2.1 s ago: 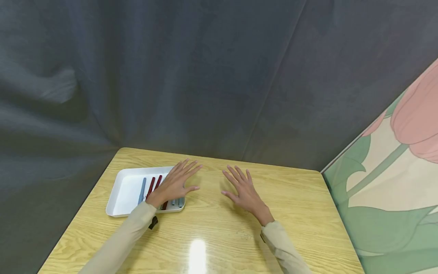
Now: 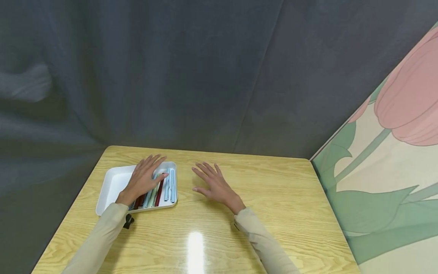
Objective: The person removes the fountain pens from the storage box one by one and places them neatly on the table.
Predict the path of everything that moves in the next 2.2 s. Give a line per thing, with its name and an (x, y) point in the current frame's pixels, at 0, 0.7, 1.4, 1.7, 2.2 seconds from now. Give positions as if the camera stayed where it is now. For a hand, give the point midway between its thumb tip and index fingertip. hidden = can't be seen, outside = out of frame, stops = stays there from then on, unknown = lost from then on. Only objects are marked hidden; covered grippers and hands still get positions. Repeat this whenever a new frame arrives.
left hand: (171, 166) (163, 167) (153, 169) (148, 169) (139, 171)
right hand: (198, 178) (195, 179) (188, 181) (186, 183) (185, 185)

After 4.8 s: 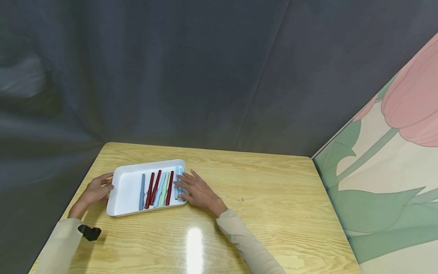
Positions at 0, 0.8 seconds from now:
right hand: (181, 189) (186, 181)

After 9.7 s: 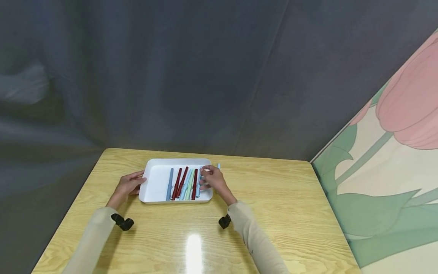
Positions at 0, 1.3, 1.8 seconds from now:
right hand: (206, 169) (204, 179) (202, 184)

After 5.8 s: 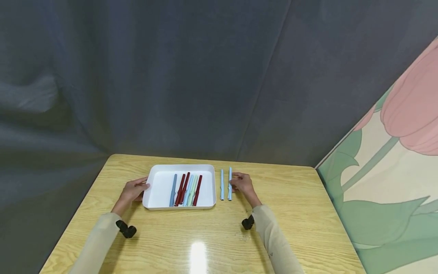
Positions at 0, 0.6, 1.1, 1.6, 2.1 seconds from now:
right hand: (236, 178) (234, 180) (239, 172) (240, 166) (228, 167)

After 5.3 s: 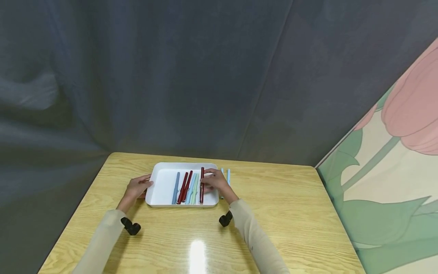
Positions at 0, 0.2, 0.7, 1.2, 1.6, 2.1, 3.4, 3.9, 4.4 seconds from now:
dark red fountain pen: (202, 185) (203, 184) (207, 184) (213, 182) (219, 180) (226, 181) (236, 184) stops
right hand: (206, 177) (207, 175) (210, 173) (217, 171) (224, 169) (231, 171) (241, 175) (240, 177) (239, 179)

